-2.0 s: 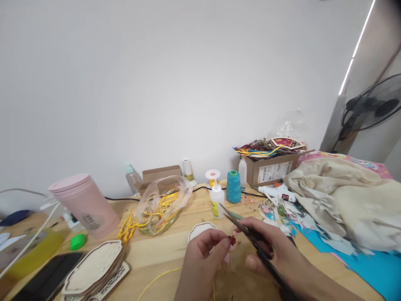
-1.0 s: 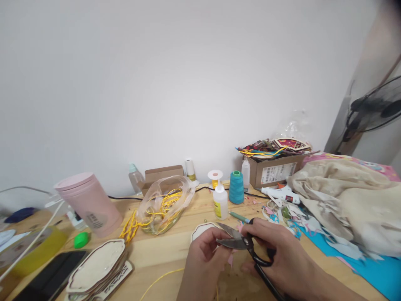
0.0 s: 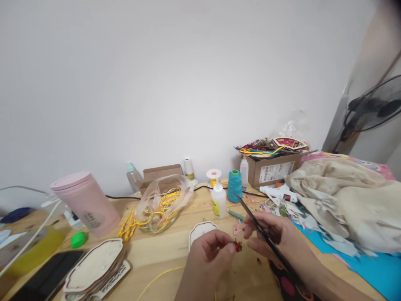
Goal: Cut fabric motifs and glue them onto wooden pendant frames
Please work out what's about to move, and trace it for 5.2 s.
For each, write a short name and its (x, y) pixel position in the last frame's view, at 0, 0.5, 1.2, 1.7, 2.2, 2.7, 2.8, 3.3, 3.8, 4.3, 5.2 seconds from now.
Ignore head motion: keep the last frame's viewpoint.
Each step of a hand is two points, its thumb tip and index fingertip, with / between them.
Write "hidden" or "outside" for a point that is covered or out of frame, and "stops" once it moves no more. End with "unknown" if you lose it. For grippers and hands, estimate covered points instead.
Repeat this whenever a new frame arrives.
black metal scissors: (264, 236) (259, 237) (258, 237) (252, 240) (250, 242) (248, 244) stops
small red fabric motif: (238, 247) (242, 247) (241, 247) (226, 240) (227, 238) (227, 238) (227, 238) (228, 239) (228, 238) (226, 238) hidden
left hand: (238, 244)/(237, 250) (243, 251)/(243, 250) (244, 246)/(243, 254) (230, 235)/(228, 243) (228, 241)/(229, 243) (229, 243)/(230, 244) (228, 245)/(230, 244) (229, 244)/(229, 246) (229, 243)/(230, 246) (229, 244)/(232, 248) (232, 235)/(235, 245)
right hand: (244, 243)/(243, 232) (241, 246)/(238, 231) (239, 247)/(237, 229) (247, 264)/(241, 239) unknown

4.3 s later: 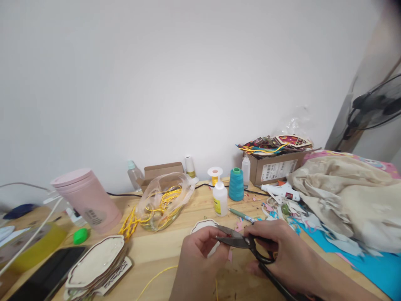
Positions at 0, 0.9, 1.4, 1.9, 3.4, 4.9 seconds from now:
black metal scissors: (249, 242) (248, 241) (246, 241) (264, 236) (256, 234) (242, 235)
small red fabric motif: (228, 237) hidden hidden (230, 234) (202, 230) (195, 216)
left hand: (231, 243)/(234, 246) (234, 233)/(237, 244) (233, 234)/(238, 233) (231, 236)/(230, 236) (204, 227)/(204, 236) (191, 214)/(196, 215)
right hand: (251, 266)/(247, 250) (247, 263)/(245, 253) (245, 259)/(238, 244) (243, 236)/(243, 228) (241, 239)/(238, 225) (257, 237)/(238, 223)

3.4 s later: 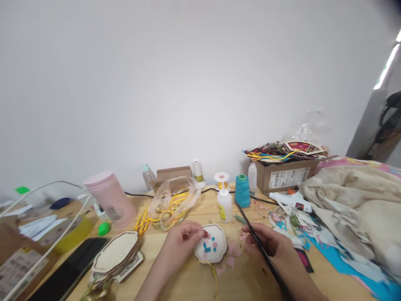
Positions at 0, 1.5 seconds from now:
black metal scissors: (258, 242) (245, 242)
small red fabric motif: (206, 234) (200, 219)
left hand: (207, 231)/(207, 239) (196, 217)/(201, 219)
right hand: (243, 246)/(241, 232) (261, 246)/(241, 230)

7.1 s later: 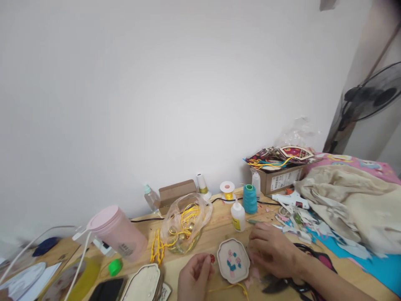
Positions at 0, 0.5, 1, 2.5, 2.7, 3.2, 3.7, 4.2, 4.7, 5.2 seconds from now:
small red fabric motif: (212, 259) (220, 259) (228, 258) (231, 257) (231, 257) (228, 267) (227, 272) (228, 274) (230, 257) (221, 252)
left hand: (212, 256)/(214, 260) (227, 263)/(231, 265) (224, 257)/(227, 257) (226, 254)/(227, 255) (226, 254)/(228, 255) (225, 260)/(224, 252) (218, 261)/(218, 258) (225, 271)/(225, 274) (227, 260)/(229, 263) (224, 256)/(226, 256)
right hand: (255, 250)/(252, 254) (247, 261)/(235, 263) (247, 255)/(241, 258) (248, 249)/(242, 257) (247, 248)/(242, 256) (249, 244)/(243, 252) (243, 256)/(238, 262) (242, 249)/(238, 254) (237, 259)/(232, 258) (239, 247)/(238, 253)

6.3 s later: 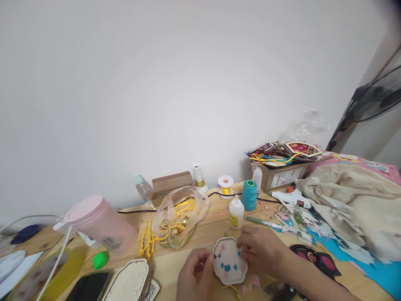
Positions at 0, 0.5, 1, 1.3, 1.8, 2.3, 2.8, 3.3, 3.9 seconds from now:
small red fabric motif: (214, 257) (214, 256) (213, 256) (212, 257) (213, 259) (200, 250) (186, 248) (185, 260) (182, 255)
small red fabric motif: (239, 252) (237, 256) (238, 258) (239, 258) (236, 261) (227, 258) (208, 264) (239, 259) hidden
left hand: (214, 255)/(216, 260) (213, 254)/(215, 259) (211, 254)/(214, 259) (211, 256)/(215, 259) (211, 257)/(214, 259) (200, 252)/(199, 251) (183, 248)/(185, 246) (189, 260)/(190, 252) (181, 258)/(183, 254)
right hand: (247, 250)/(240, 250) (242, 255)/(237, 258) (245, 256)/(238, 258) (245, 264)/(241, 259) (240, 255)/(237, 260) (230, 257)/(226, 259) (213, 261)/(208, 263) (244, 265)/(239, 262) (241, 261)/(236, 266)

